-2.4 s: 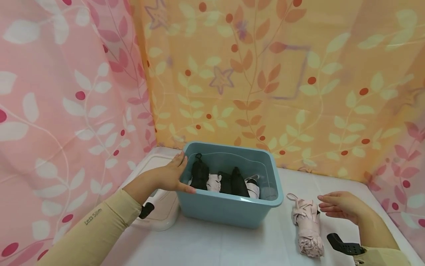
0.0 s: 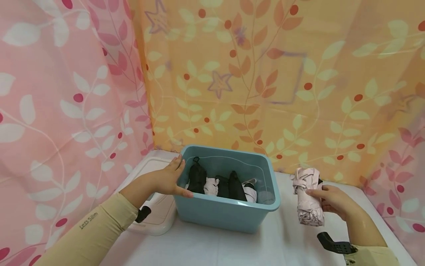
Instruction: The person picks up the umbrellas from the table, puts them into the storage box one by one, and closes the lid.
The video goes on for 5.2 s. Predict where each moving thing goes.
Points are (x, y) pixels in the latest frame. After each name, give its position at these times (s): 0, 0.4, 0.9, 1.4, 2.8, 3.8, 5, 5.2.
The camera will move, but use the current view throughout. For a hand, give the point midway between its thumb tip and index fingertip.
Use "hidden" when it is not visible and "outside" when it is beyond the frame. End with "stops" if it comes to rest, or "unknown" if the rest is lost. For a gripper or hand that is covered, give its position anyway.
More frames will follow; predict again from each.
pale pink folded umbrella: (309, 197) (296, 174) (265, 160) (240, 157) (217, 183) stops
right hand: (311, 193) (297, 169) (265, 156) (239, 153) (231, 153) (258, 171) (264, 187) unknown

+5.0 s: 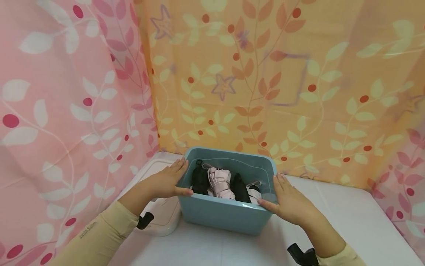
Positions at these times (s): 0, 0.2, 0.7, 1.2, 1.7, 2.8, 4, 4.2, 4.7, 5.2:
white box lid with gray handle: (159, 195) (159, 195) (159, 195) (159, 195) (160, 191) (159, 185) (161, 181) (162, 179) (157, 175) (150, 155)
left hand: (187, 177) (175, 173) (131, 190) unknown

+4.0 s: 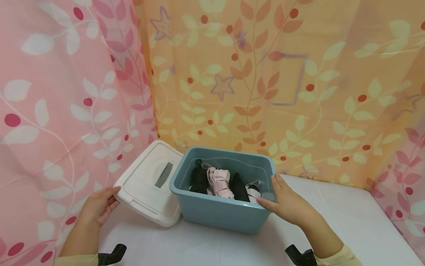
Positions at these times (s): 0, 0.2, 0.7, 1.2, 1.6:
white box lid with gray handle: (159, 178) (160, 176) (154, 171) (147, 151) (144, 124)
left hand: (117, 187) (120, 184) (116, 175) (107, 162) (99, 147)

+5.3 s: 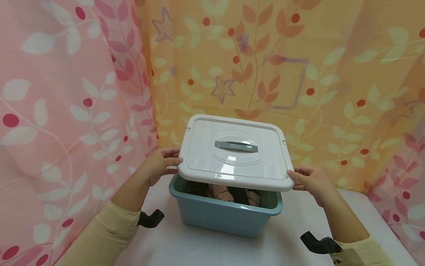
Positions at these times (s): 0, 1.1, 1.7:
white box lid with gray handle: (236, 150) (227, 175) (227, 176)
left hand: (183, 156) (176, 176) (174, 177)
right hand: (287, 171) (277, 199) (276, 200)

